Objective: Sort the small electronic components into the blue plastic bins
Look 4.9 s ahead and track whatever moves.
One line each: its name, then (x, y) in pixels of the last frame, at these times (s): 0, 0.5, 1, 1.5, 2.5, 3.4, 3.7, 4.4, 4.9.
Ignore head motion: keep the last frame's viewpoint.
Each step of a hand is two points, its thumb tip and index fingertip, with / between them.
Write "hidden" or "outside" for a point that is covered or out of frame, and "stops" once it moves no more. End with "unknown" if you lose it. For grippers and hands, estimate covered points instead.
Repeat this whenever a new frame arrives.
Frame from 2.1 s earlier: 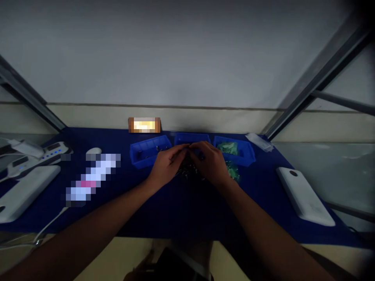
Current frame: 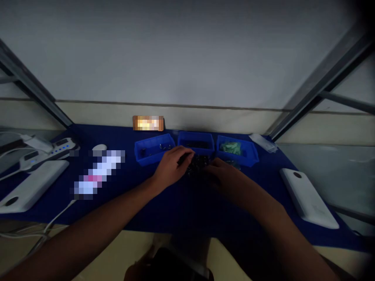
left hand: (192, 156)/(196, 155) (193, 157)/(197, 157) (193, 157)/(198, 157) (190, 152)/(193, 148) (191, 153)/(193, 147) (189, 154)/(191, 146) (190, 152)/(190, 142) (191, 155)/(193, 150) (192, 153)/(189, 143)
right hand: (212, 179)/(204, 174) (210, 169)/(205, 172) (211, 166)/(206, 167) (196, 149)/(192, 146) (198, 155)/(191, 150) (194, 154)/(192, 151) (197, 154)/(192, 145) (198, 156)/(194, 151) (197, 154)/(197, 149)

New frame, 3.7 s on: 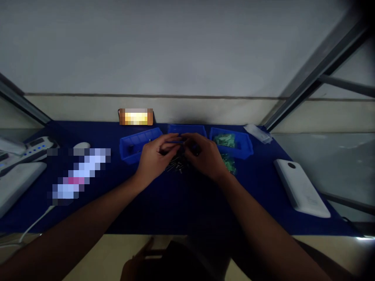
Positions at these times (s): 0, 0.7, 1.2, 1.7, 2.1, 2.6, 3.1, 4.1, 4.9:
left hand: (180, 147)/(179, 136) (181, 150)/(184, 145) (181, 149)/(179, 138) (177, 146)/(181, 135) (159, 138)/(164, 142) (173, 150)/(183, 152) (174, 150)/(183, 148) (175, 148)/(181, 141) (178, 148)/(182, 144)
right hand: (188, 149)/(181, 139) (188, 151)/(184, 147) (187, 149)/(187, 144) (186, 149)/(186, 136) (184, 157)/(181, 154) (186, 158)/(184, 158) (186, 156)/(185, 156) (193, 147)/(187, 142) (190, 146)/(185, 143)

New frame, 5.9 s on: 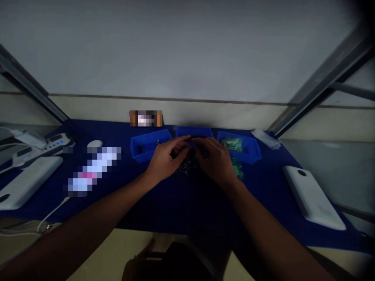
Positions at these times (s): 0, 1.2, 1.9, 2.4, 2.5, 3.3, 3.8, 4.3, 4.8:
small dark electronic component with leads: (191, 143) (195, 143) (197, 142) (194, 141) (194, 141) (200, 141) (193, 143) stops
left hand: (189, 150)/(191, 137) (170, 123)/(160, 117) (192, 143)/(199, 137) (192, 144)/(193, 141) (192, 146)/(194, 143) (192, 146)/(197, 136) (191, 145)/(194, 141) (193, 148)/(189, 137) (195, 147)/(189, 130)
right hand: (198, 148)/(191, 141) (198, 145)/(197, 143) (202, 145)/(199, 144) (201, 145)/(195, 141) (202, 145)/(194, 141) (205, 144)/(201, 139) (197, 150)/(193, 147) (200, 147)/(194, 143) (204, 140)/(202, 141)

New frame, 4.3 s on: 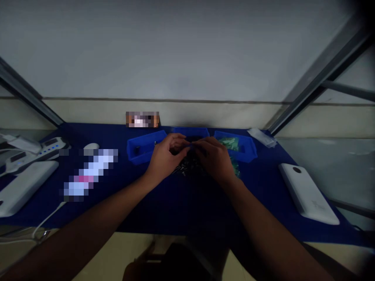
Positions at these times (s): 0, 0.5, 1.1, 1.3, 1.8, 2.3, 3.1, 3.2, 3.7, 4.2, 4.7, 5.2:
left hand: (189, 148)/(185, 138) (191, 148)/(184, 130) (187, 146)/(188, 140) (189, 147)/(189, 140) stops
right hand: (196, 147)/(190, 144) (200, 140)/(198, 142) (182, 167)/(180, 159) (187, 161)/(184, 160) (190, 158)/(188, 159) (187, 159)/(187, 160) (198, 148)/(192, 145) (198, 147)/(193, 144) (197, 149)/(191, 145) (195, 149)/(189, 137) (192, 151)/(190, 147) (197, 146)/(190, 143)

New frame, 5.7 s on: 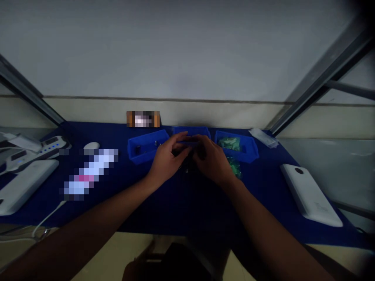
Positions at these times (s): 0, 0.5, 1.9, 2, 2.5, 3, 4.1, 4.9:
small dark electronic component with leads: (192, 145) (193, 144) (192, 143) (192, 143) (198, 138) (197, 139) (192, 144) (191, 147)
left hand: (190, 148)/(190, 134) (190, 148)/(194, 143) (192, 146)/(192, 143) (191, 146)/(192, 144) (190, 147)/(192, 146) (194, 165)/(198, 160) (190, 148)/(188, 141) (190, 150)/(194, 147)
right hand: (197, 152)/(191, 139) (197, 149)/(194, 147) (193, 147)/(189, 145) (193, 148)/(189, 145) (198, 141)/(195, 145) (197, 140)/(196, 148) (195, 151)/(191, 142) (199, 151)/(191, 149)

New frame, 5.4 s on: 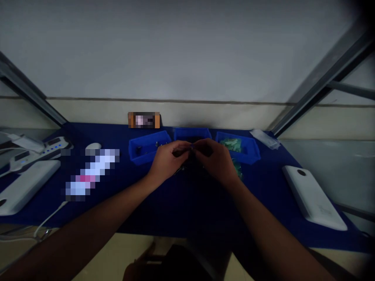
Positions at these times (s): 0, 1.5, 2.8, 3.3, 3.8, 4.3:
left hand: (190, 152)/(192, 146) (177, 148)/(186, 149) (189, 151)/(193, 140) (189, 148)/(193, 145) (187, 147)/(192, 142) (190, 149)/(195, 142)
right hand: (196, 150)/(193, 146) (183, 170)/(176, 169) (197, 149)/(195, 145) (196, 150)/(193, 147) (200, 149)/(194, 142) (195, 152)/(189, 147)

